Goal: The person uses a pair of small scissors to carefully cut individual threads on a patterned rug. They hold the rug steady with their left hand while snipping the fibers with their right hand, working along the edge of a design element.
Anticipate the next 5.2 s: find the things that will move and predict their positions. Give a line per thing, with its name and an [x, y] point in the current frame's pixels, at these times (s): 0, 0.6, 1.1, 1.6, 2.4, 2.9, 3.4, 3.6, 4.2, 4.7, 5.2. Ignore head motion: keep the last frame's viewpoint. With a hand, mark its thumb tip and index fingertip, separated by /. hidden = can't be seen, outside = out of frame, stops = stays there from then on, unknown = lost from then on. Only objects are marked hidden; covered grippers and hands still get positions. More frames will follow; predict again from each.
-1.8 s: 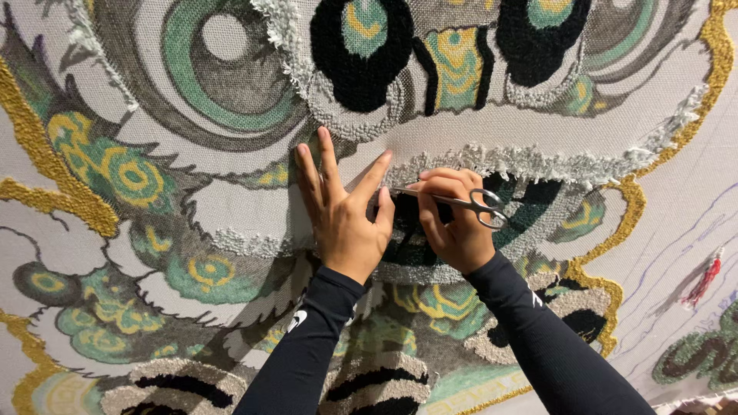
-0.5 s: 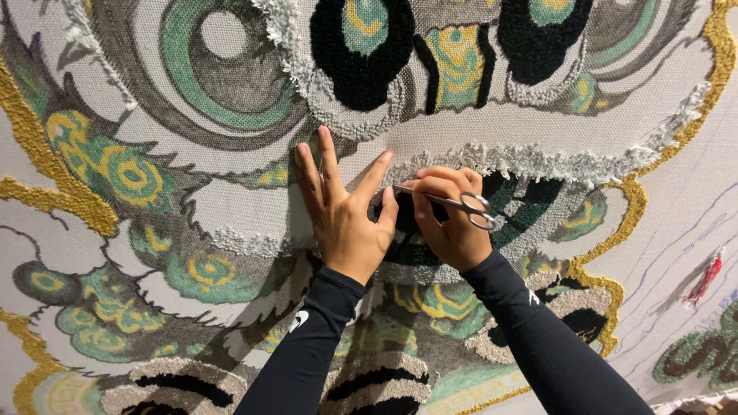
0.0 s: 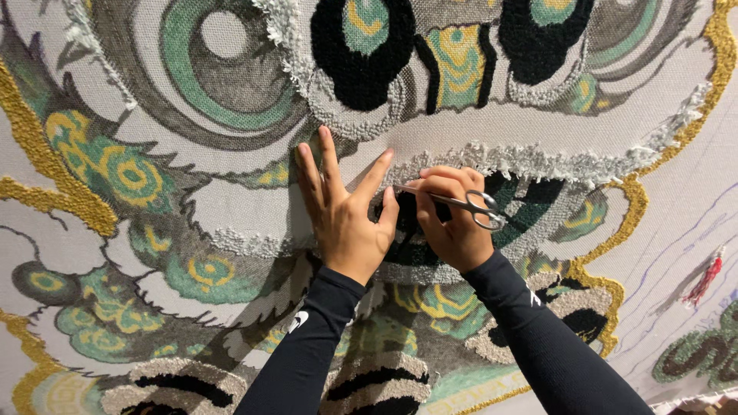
small silver scissors: [454, 202] [450, 198] [452, 197] [455, 198] [453, 198] [455, 200] [453, 203] [454, 205] [444, 204] [453, 203] [435, 205]
right hand: [422, 197]/[421, 190] [420, 193]/[419, 184] [421, 194]/[422, 183] [422, 191]/[423, 182] [418, 193]/[418, 182] [421, 197]/[423, 189] [420, 198]/[422, 190] [422, 201]/[425, 191] [413, 198]/[413, 190] [421, 199]/[422, 186] [405, 200]/[405, 189]

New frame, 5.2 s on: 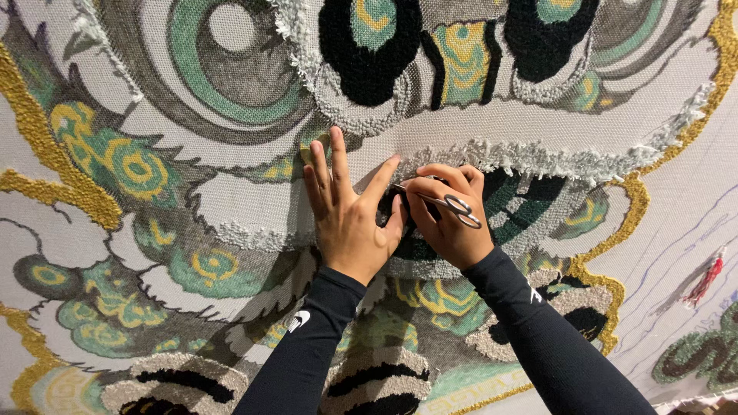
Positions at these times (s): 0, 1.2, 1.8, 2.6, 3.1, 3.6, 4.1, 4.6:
small silver scissors: [441, 203] [439, 205] [452, 205] [469, 211] [473, 212] [480, 209] [471, 203] [462, 201]
left hand: [395, 199]/[395, 157] [401, 200]/[396, 157] [402, 200]/[396, 157] [404, 197]/[394, 162] [407, 198]/[394, 164] [405, 188]/[395, 164] [413, 188]/[405, 156] [413, 190]/[406, 156]
right hand: [410, 198]/[410, 187] [409, 202]/[409, 191] [422, 200]/[422, 192] [438, 201]/[440, 193] [440, 203]/[443, 193] [442, 197]/[447, 188] [437, 198]/[442, 181] [432, 191]/[431, 182]

